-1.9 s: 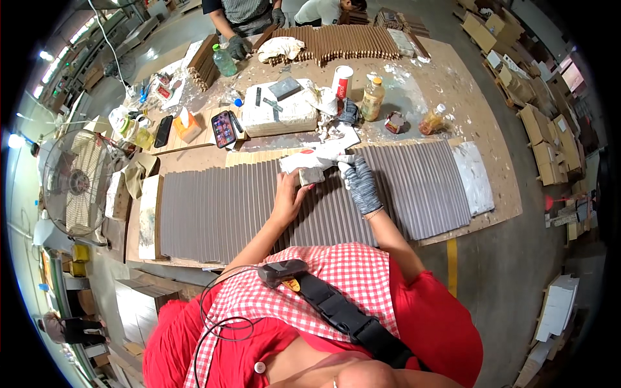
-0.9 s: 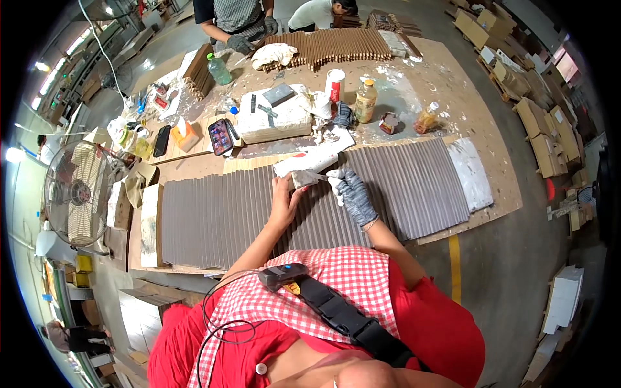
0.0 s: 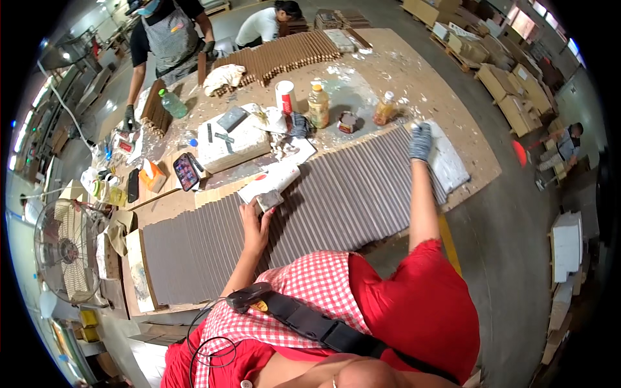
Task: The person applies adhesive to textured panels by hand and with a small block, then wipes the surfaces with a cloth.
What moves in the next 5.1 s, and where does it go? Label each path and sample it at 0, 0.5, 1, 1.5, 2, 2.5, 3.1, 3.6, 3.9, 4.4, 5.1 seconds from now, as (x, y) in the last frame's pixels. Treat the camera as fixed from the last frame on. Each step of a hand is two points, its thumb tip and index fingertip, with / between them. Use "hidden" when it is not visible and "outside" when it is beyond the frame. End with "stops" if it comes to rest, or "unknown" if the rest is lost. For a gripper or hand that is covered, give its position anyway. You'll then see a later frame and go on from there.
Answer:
white cylindrical container with red label: (270, 182) (270, 182) (270, 182) (279, 185) (285, 189) (387, 108) (378, 115) (358, 113) (352, 113) stops
small gray-white block: (269, 200) (273, 201) (275, 203) (276, 206) (271, 209) (278, 203) (277, 203) (278, 203) (277, 202) (272, 200) (284, 196)
thin metal scraper blade: (377, 152) (427, 130) (428, 140) stops
right hand: (416, 126)/(416, 124) (433, 137)/(435, 138) (320, 163)/(315, 156) (301, 179)/(301, 167) (307, 179)/(304, 174) (394, 107)/(405, 101) (387, 109)/(400, 107) (357, 107)/(370, 95) (355, 107)/(363, 88) (313, 176)/(313, 160) (293, 203)/(294, 184)

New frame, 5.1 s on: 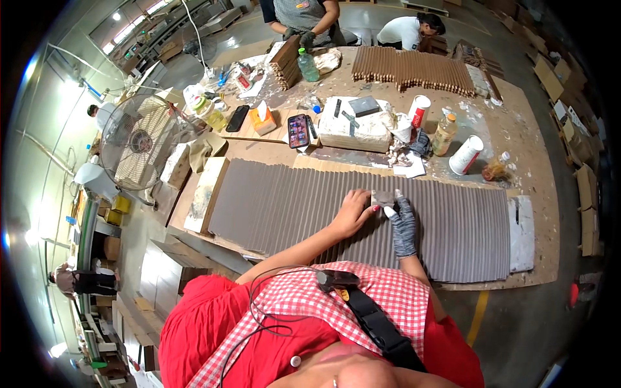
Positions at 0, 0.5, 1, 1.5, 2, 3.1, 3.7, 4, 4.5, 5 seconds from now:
small gray-white block: (382, 198) (387, 197) (389, 199) (397, 198) (396, 198) (417, 195) (448, 217) (452, 229) (453, 233) (457, 226)
left hand: (373, 208)/(370, 193) (288, 242)/(293, 244) (282, 245)/(285, 244) (294, 228)/(294, 226) (296, 225)/(296, 222) (290, 246)/(291, 241) (282, 253)/(285, 246) (273, 157)/(270, 149) (274, 158)/(273, 155) (276, 154)/(272, 158)
right hand: (386, 208)/(395, 191) (388, 203)/(391, 192) (393, 206)/(395, 191) (400, 205)/(404, 191) (400, 206)/(404, 191) (422, 197)/(418, 190) (452, 216)/(444, 209) (464, 234)/(458, 224) stops

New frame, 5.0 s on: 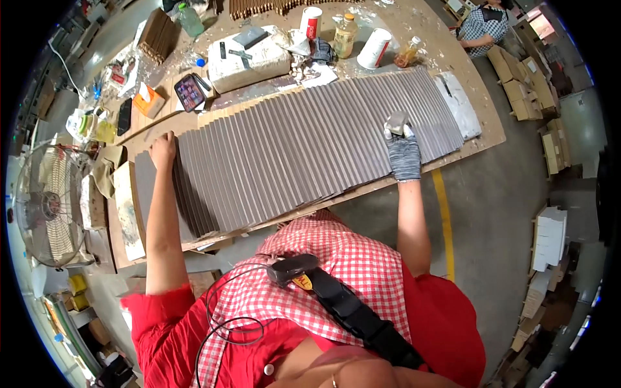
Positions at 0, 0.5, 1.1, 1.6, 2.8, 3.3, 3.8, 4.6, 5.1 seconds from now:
small gray-white block: (396, 123) (351, 111) (284, 106) (284, 105) (326, 202) (301, 170) (270, 85) (315, 168) (299, 181)
right hand: (409, 130)/(398, 119) (359, 119)/(357, 107) (293, 111)/(287, 104) (293, 111)/(288, 102) (335, 205)/(323, 200) (311, 172)/(298, 167) (276, 87)/(271, 83) (328, 173)/(316, 166) (309, 185)/(300, 176)

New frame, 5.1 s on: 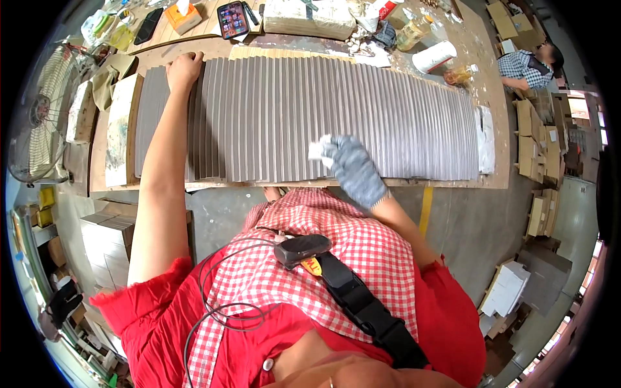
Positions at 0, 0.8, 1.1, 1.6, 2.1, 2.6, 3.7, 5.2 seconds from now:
small gray-white block: (317, 150) (313, 89) (309, 46) (305, 86) (299, 148) (301, 170) (289, 128) (273, 72)
right hand: (325, 158)/(319, 146) (321, 97)/(313, 88) (312, 51)/(307, 42) (311, 89)/(307, 81) (310, 147)/(303, 140) (310, 177)/(303, 166) (303, 138)/(294, 127) (282, 80)/(278, 72)

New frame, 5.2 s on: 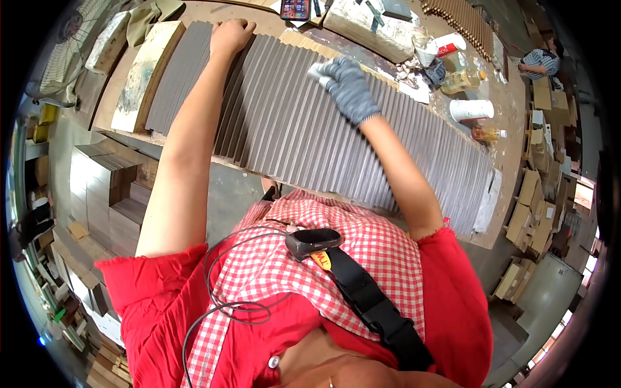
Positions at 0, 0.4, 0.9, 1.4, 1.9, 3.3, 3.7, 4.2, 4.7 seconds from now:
small gray-white block: (317, 72) (293, 147) (283, 171) (282, 170) (314, 60) (301, 127) (275, 163) (274, 151) (316, 32)
left hand: (252, 23)/(245, 28) (252, 24)/(246, 28) (254, 21)/(249, 25) (179, 45)/(164, 38) (179, 50)/(167, 50) (184, 47)/(172, 52) (184, 48)/(172, 52) (182, 49)/(170, 55) (181, 49)/(167, 56)
right hand: (323, 83)/(321, 73) (303, 160)/(292, 145) (296, 182)/(283, 171) (294, 184)/(283, 170) (317, 67)/(313, 56) (310, 140)/(304, 128) (290, 174)/(277, 162) (285, 157)/(275, 145) (319, 35)/(317, 30)

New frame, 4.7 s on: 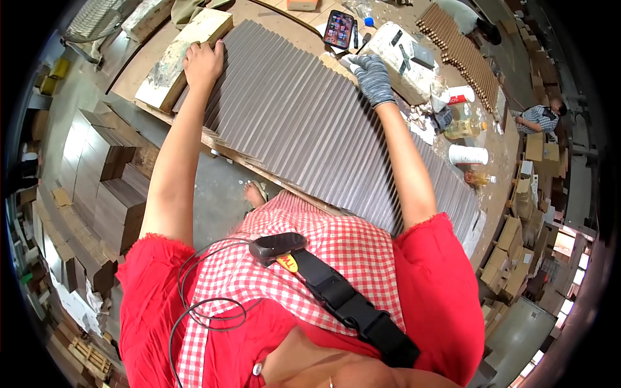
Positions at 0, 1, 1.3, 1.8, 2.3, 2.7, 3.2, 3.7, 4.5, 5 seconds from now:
small gray-white block: (347, 62) (285, 174) (282, 152) (335, 57) (326, 60) (322, 67) (295, 114) (266, 171) (285, 146) (299, 127)
right hand: (350, 66)/(349, 61) (297, 180)/(285, 166) (291, 160)/(281, 149) (338, 60)/(336, 52) (328, 66)/(325, 58) (320, 68)/(321, 61) (302, 118)/(300, 108) (277, 179)/(266, 167) (292, 164)/(283, 151) (307, 136)/(299, 122)

